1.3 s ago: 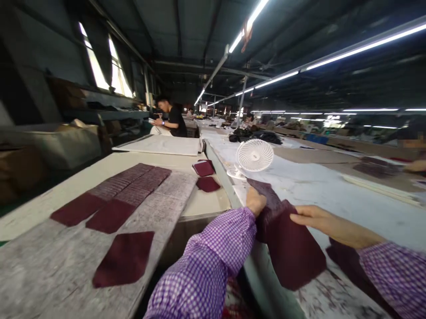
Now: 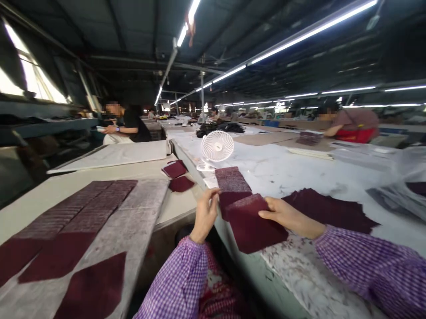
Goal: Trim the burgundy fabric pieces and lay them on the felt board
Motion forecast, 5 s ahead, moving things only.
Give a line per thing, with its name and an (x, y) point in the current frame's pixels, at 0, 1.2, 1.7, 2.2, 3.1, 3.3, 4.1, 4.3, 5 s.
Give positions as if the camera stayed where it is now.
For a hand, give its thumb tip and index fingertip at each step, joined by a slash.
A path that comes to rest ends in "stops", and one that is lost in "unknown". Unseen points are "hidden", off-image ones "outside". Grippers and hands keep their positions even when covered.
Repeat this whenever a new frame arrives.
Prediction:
burgundy fabric piece: (255, 224) hidden hidden (254, 224) (251, 225) (252, 226) (275, 275) (272, 276) (297, 284)

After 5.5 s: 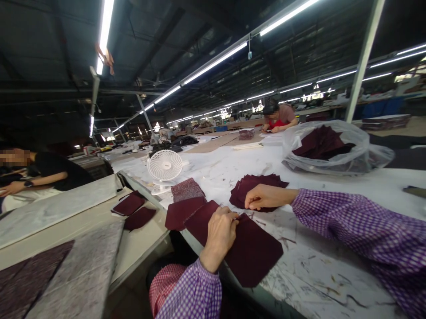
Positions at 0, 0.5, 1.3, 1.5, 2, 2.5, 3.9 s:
left hand: (236, 221)/(240, 222) (237, 220)/(240, 220) (235, 219)/(242, 223) (236, 220)/(242, 223) (227, 226)/(233, 227) (221, 232)/(225, 234) (221, 249)/(219, 236)
right hand: (252, 209)/(248, 210) (249, 210)/(245, 213) (249, 213)/(250, 217) (254, 210)/(248, 213) (249, 217)/(240, 222) (254, 221)/(231, 226) (239, 222)/(235, 221)

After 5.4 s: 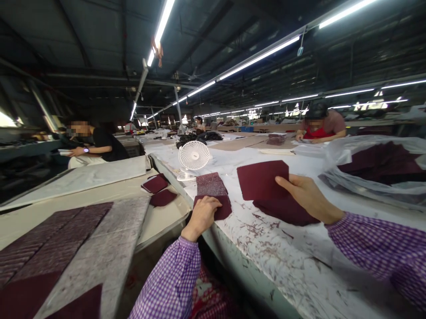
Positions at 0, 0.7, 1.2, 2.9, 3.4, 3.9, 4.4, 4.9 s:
burgundy fabric piece: (263, 180) (263, 252) (265, 249) (263, 249) (261, 253) (261, 250) (284, 201) hidden
left hand: (215, 207)/(223, 206) (241, 225)/(244, 223) (250, 219)/(255, 218) (236, 224)/(240, 228) (231, 224)/(234, 230) (210, 226)/(216, 214) (218, 212)/(218, 207) (213, 202)/(210, 210)
right hand: (273, 179)/(272, 188) (263, 223)/(252, 214) (266, 217)/(257, 215) unknown

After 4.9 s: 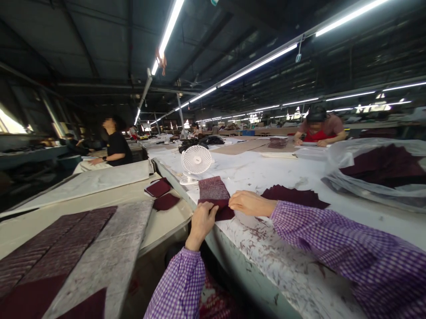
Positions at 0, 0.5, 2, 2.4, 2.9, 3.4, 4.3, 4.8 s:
burgundy fabric piece: (218, 209) (184, 210) (260, 248) (260, 248) (261, 248) (258, 248) (256, 248) (286, 205)
left hand: (216, 206)/(213, 214) (188, 197)/(189, 206) (252, 221)/(257, 222) (250, 220)/(259, 224) (250, 222)/(258, 226) (237, 224)/(241, 226) (222, 225)/(220, 216) (216, 216)/(220, 211)
right hand: (232, 206)/(230, 209) (226, 210)/(223, 207) (271, 218)/(268, 220) (267, 221)/(268, 223) (272, 224)/(259, 224) (271, 226)/(252, 227) (253, 226)/(251, 223) (288, 186)/(287, 189)

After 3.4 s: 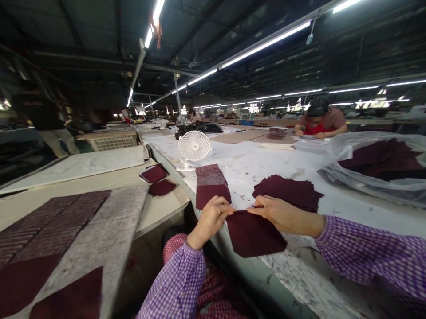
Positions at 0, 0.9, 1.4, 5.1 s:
burgundy fabric piece: (254, 233) (254, 233) (283, 194) hidden
burgundy fabric piece: (212, 194) (212, 194) (212, 194) (267, 239)
left hand: (233, 210)/(237, 213) (218, 211)/(217, 203) (213, 203)/(217, 198) (256, 217)/(259, 216)
right hand: (267, 213)/(248, 214) (249, 213)/(247, 210) (285, 176)/(284, 178) (262, 210)/(251, 201)

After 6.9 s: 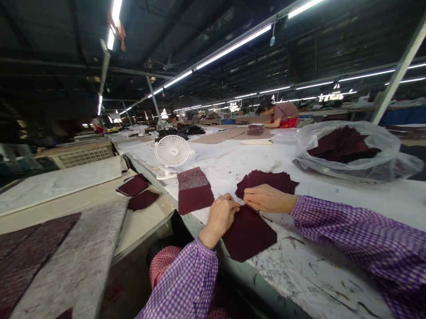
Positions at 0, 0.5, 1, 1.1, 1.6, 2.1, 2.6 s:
left hand: (237, 207)/(243, 209) (238, 207)/(242, 212) (236, 209)/(241, 211) (230, 211)/(234, 212) (221, 213)/(226, 218) (211, 216)/(214, 219) (205, 212)/(203, 204)
right hand: (248, 202)/(249, 204) (253, 204)/(252, 207) (251, 210)/(241, 212) (253, 210)/(242, 212) (250, 212)/(230, 214) (239, 213)/(216, 216) (239, 210)/(239, 207)

